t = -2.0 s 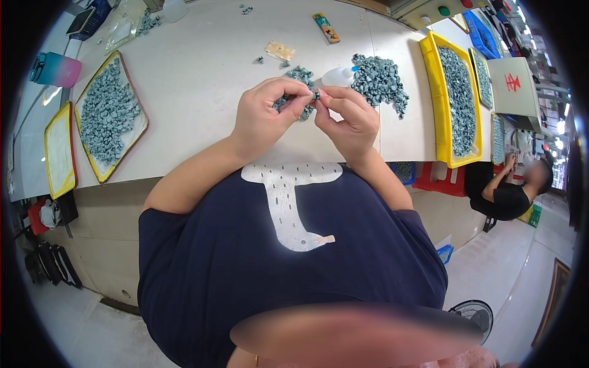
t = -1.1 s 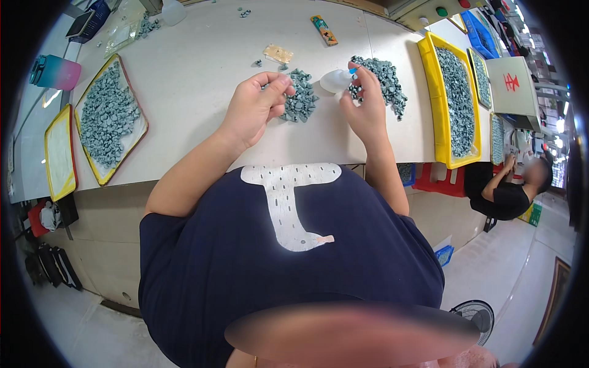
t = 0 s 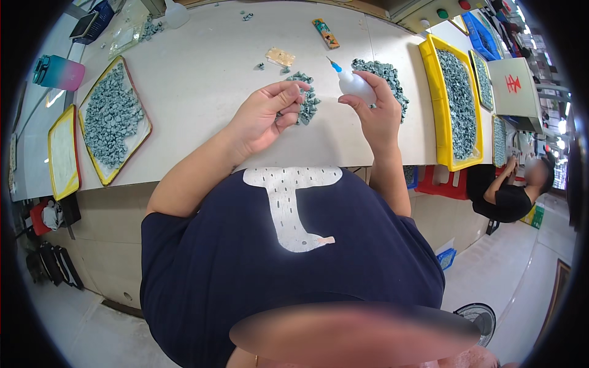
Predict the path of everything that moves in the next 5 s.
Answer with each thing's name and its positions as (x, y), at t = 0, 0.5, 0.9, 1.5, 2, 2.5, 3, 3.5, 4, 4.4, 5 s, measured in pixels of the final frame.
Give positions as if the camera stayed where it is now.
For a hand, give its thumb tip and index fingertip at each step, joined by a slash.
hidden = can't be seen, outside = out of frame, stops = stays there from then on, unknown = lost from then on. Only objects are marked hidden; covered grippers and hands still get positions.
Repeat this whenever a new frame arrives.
white glue bottle with blue nozzle: (354, 86) (355, 88) (354, 87) (351, 89) (349, 89) (373, 78) (335, 87) stops
left hand: (294, 85)/(307, 88) (292, 85)/(300, 79) (290, 82)/(296, 82) (291, 82)/(295, 95) (295, 87)/(301, 97) (295, 87)/(300, 97) (296, 89)/(300, 98) (299, 95)/(302, 103) (303, 97)/(305, 106) (293, 88)/(298, 96) (297, 91)/(301, 100)
right hand: (338, 98)/(356, 74) (350, 98)/(359, 75) (351, 97)/(358, 74) (356, 97)/(358, 77) (357, 94)/(357, 76) (361, 87)/(379, 68) (341, 97)/(348, 78) (352, 85)/(349, 79) (362, 89)/(354, 84) (348, 106)/(344, 99) (336, 119)/(337, 110)

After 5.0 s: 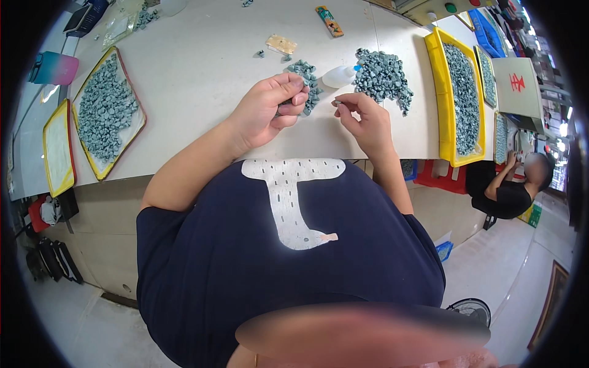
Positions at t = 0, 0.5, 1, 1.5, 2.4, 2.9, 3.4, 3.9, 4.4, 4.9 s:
white glue bottle with blue nozzle: (340, 76) (340, 76) (340, 76) (340, 76) (340, 76) (345, 74) (348, 77) (356, 77) (360, 79) (354, 83)
handful of small grey-green plastic parts: (283, 104) (283, 100) (282, 96) (281, 91) (286, 96) (289, 98) (284, 101) (283, 103) stops
small grey-green plastic piece: (336, 103) (320, 84) (316, 85) (314, 87) hidden hidden hidden hidden hidden hidden
left hand: (299, 80)/(303, 90) (305, 84)/(304, 95) (302, 84)/(301, 94) (304, 85)/(302, 94) (288, 72)/(298, 76) (299, 80)/(311, 86) (299, 76)/(314, 78) (298, 72)/(310, 80) (293, 69)/(301, 77) (292, 67)/(295, 82)
right hand: (338, 109)/(340, 100) (321, 93)/(323, 83) (318, 94)/(320, 87) (315, 93)/(319, 88) (369, 86)/(374, 73) (333, 84)/(344, 64) (336, 87)/(348, 63) (339, 86)/(354, 62) (353, 90)/(367, 67) (358, 93)/(363, 76)

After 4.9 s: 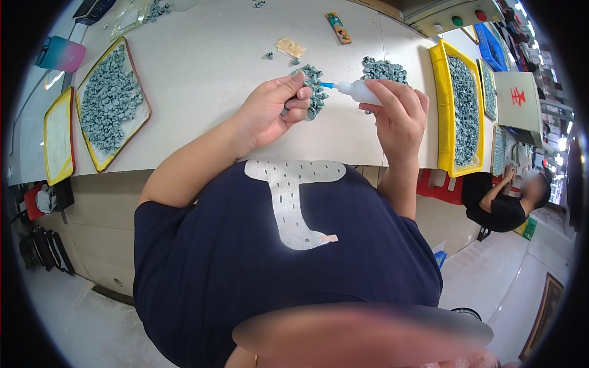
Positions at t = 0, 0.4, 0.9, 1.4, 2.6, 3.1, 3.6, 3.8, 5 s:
white glue bottle with blue nozzle: (362, 91) (360, 90) (387, 82) (345, 83) stops
handful of small grey-green plastic parts: (286, 108) (286, 109) (286, 108) (286, 108) (288, 112) (287, 114) (287, 114) (287, 114) (281, 91)
small grey-green plastic piece: hidden hidden hidden hidden (363, 110) (328, 85) (323, 86) (316, 88) (314, 91)
right hand: (363, 101)/(369, 84) (363, 98)/(366, 82) (373, 89)/(395, 71) (347, 88)/(356, 69) (361, 112)/(365, 107) (325, 94)/(327, 82) (323, 98)/(325, 88) (317, 99)/(321, 90) (317, 98)/(319, 87)

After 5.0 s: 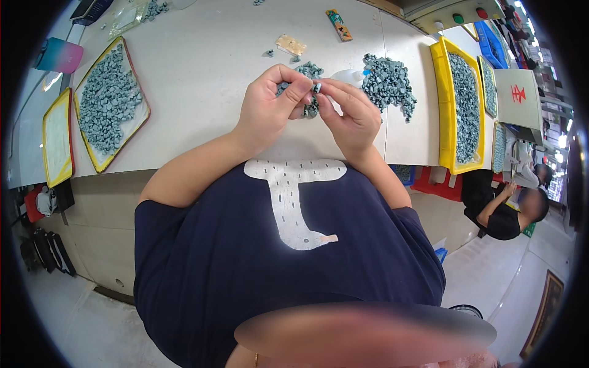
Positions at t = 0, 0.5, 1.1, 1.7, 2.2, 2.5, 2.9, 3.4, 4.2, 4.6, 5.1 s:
white glue bottle with blue nozzle: (348, 77) (348, 77) (348, 77) (348, 77) (348, 77) (348, 77) (348, 77) (357, 80) (357, 93) (353, 92) (361, 91)
handful of small grey-green plastic parts: (282, 88) (280, 82) hidden hidden hidden hidden (263, 74) (288, 97) (279, 95) (279, 98) (280, 100)
left hand: (303, 80)/(305, 85) (300, 74)/(301, 79) (279, 52)/(277, 61) (274, 36)/(273, 49) (274, 42)/(273, 50) (286, 62)/(282, 68) (273, 61)/(281, 61) (303, 78)/(311, 87) (294, 69)/(306, 73) (296, 77)/(303, 73) (294, 75)/(306, 72)
right hand: (318, 96)/(320, 84) (316, 89)/(315, 75) (290, 279)/(262, 273) (443, 305)/(453, 295) (415, 220)/(420, 208) (393, 179)/(395, 166) (362, 101)/(374, 77) (350, 91)/(361, 73) (339, 107)/(354, 82) (336, 106)/(351, 80) (343, 102)/(360, 78)

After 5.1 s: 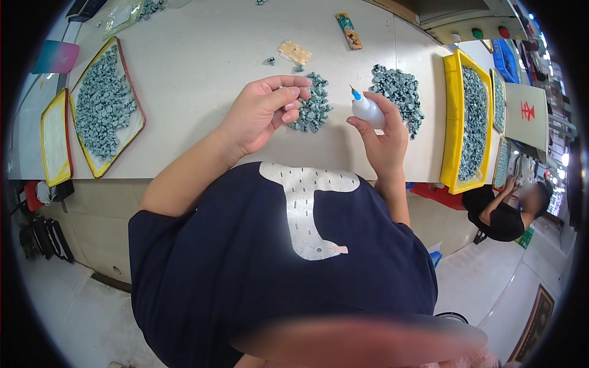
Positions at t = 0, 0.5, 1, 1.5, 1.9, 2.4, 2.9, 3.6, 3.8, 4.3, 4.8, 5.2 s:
white glue bottle with blue nozzle: (367, 111) (365, 110) (366, 112) (363, 111) (360, 111) (363, 112) (361, 110) (388, 100) (372, 97) (351, 96) stops
handful of small grey-green plastic parts: (280, 115) (282, 118) (280, 117) (281, 119) (280, 116) (282, 120) (281, 118) (281, 117) (280, 117) (280, 120) (283, 125) (284, 127)
small grey-green plastic piece: hidden hidden hidden hidden hidden hidden hidden (373, 125) (373, 125) (373, 125) (361, 130) (329, 104)
small grey-green plastic stud: (306, 90) (306, 94) (308, 91) (305, 91) (309, 87) (310, 94) (310, 92) (309, 89) (310, 90) (313, 95) (318, 100) (321, 104)
left hand: (297, 89)/(309, 85) (302, 92)/(311, 93) (301, 85)/(311, 88) (299, 84)/(310, 95) (301, 82)/(310, 87) (303, 91)/(312, 91) (303, 88)/(313, 94) (303, 87)/(311, 91) (302, 88)/(311, 90) (305, 91)/(312, 95) (309, 97)/(318, 102) (312, 100)/(321, 104)
right hand: (347, 119)/(367, 95) (346, 120)/(365, 95) (347, 121)/(365, 95) (345, 122)/(364, 94) (344, 122)/(362, 94) (354, 125)/(370, 99) (360, 120)/(369, 97) (374, 109)/(394, 89) (359, 100)/(372, 83) (382, 124)/(384, 114) (364, 133)/(364, 124) (331, 111)/(337, 104)

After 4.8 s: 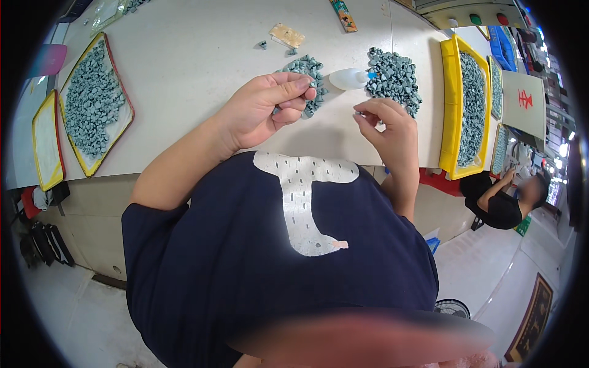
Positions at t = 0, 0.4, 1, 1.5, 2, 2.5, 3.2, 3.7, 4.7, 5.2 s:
white glue bottle with blue nozzle: (349, 79) (349, 79) (349, 79) (349, 79) (349, 79) (349, 79) (355, 84) (365, 82) (359, 94) (360, 92)
handful of small grey-green plastic parts: (277, 109) (278, 111) (282, 87) (282, 90) (278, 85) (278, 94) (279, 105) stops
small grey-green plastic piece: (358, 113) (325, 86) (319, 89) (320, 89) (318, 83) hidden hidden hidden hidden hidden
left hand: (303, 80)/(313, 84) (306, 82)/(316, 87) (307, 85)/(310, 87) (309, 90)/(313, 91) (305, 85)/(305, 87) (290, 65)/(302, 75) (302, 77)/(314, 75) (299, 73)/(307, 77) (293, 66)/(303, 78) (299, 70)/(306, 77)
right hand: (361, 116)/(361, 107) (327, 94)/(333, 86) (321, 95)/(327, 92) (322, 94)/(327, 92) (325, 95)/(329, 88) (352, 90)/(365, 69) (336, 94)/(355, 65) (345, 91)/(367, 66) (348, 103)/(365, 78) (359, 101)/(367, 82)

